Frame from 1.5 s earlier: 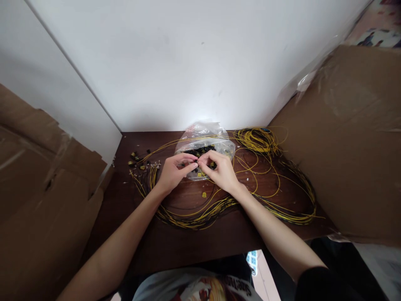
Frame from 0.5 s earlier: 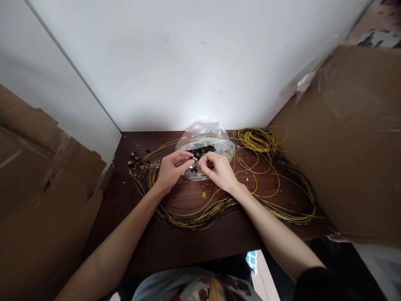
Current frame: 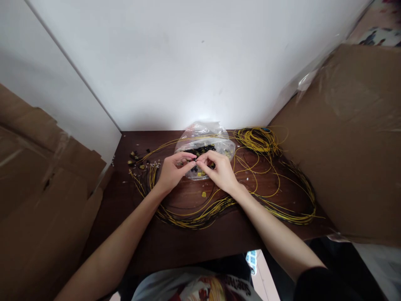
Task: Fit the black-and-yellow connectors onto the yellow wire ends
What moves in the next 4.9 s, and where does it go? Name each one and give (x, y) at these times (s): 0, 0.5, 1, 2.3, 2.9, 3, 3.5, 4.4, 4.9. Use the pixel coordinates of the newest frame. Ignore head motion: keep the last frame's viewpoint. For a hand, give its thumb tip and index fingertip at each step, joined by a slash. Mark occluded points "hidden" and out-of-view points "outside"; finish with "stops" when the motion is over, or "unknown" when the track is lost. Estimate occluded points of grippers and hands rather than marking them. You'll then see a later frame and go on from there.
right hand: (199, 162)/(198, 165) (200, 162)/(200, 165) (202, 165)/(200, 166) (201, 162)/(200, 165) (200, 160)/(198, 163) (201, 162)/(197, 164) (201, 172)/(199, 173) (200, 163)/(197, 162) (200, 162)/(198, 162)

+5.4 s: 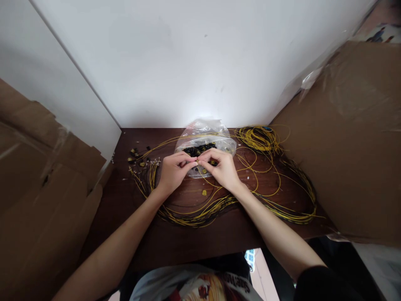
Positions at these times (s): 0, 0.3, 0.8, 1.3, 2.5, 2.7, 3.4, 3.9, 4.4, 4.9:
left hand: (198, 162)/(198, 161) (198, 162)/(199, 160) (199, 163)/(202, 157) (203, 169)/(200, 167) (197, 160)/(202, 157) (199, 163)/(201, 158) stops
right hand: (200, 161)/(199, 163) (200, 161)/(199, 161) (202, 157)/(203, 155) (206, 153)/(204, 153) (198, 170)/(197, 171) (201, 166)/(200, 169) (202, 160)/(200, 158) (204, 160)/(200, 159) stops

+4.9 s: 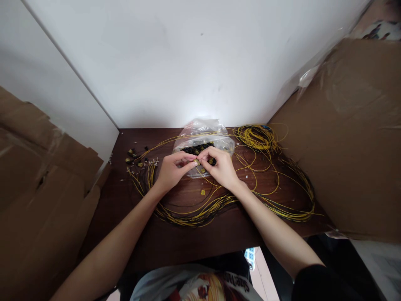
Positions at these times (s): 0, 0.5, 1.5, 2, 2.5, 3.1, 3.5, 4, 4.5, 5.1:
right hand: (203, 160)/(199, 161) (203, 161)/(199, 161) (201, 159)/(197, 159) (201, 159)/(198, 161) (199, 159)/(199, 162) (198, 159)/(199, 160) (197, 160)/(202, 153) (197, 161)/(199, 158) (196, 161)/(198, 159) (196, 162)/(201, 159)

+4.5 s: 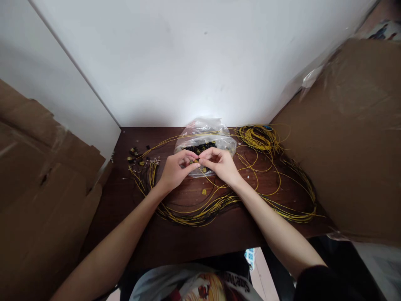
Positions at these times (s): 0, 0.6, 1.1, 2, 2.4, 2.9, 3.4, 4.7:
small black-and-yellow connector: (197, 161) (197, 162) (195, 160) (195, 158) (170, 141) hidden hidden hidden
single yellow wire: (214, 183) (214, 183) (214, 181) (213, 183) (195, 158) (301, 122) (317, 74) hidden
left hand: (199, 165)/(197, 159) (200, 166)/(202, 156) (200, 164)/(197, 160) (194, 161)/(197, 152) (173, 145)/(171, 140) (142, 134)/(138, 128) (138, 142)/(133, 140) (160, 144)/(161, 146)
right hand: (198, 160)/(200, 159) (198, 161)/(203, 158) (196, 161)/(199, 161) (193, 164)/(194, 168) (197, 160)/(195, 167) (328, 60)/(304, 77) unknown

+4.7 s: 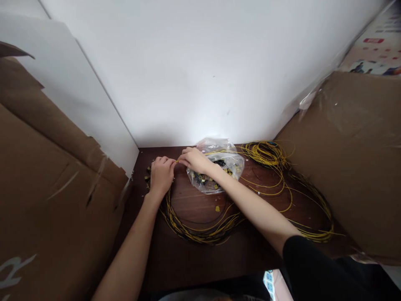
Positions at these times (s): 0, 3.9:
bunch of yellow wires with connectors: (182, 160) (220, 165)
left hand: (176, 163)/(176, 164) (152, 152)/(157, 157)

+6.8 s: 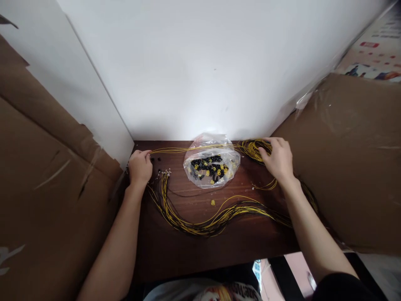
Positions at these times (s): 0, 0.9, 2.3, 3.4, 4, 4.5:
bunch of yellow wires with connectors: (207, 148) (194, 150) (198, 150) stops
thin black wire: (195, 195) (202, 191) hidden hidden (215, 173) (220, 157)
left hand: (149, 155)/(153, 153) (163, 153)/(167, 150) (243, 196)/(245, 187) (236, 195)/(242, 198) (210, 178)/(214, 171) (197, 166)/(199, 167)
right hand: (261, 149)/(262, 141) (203, 190)/(206, 192) unknown

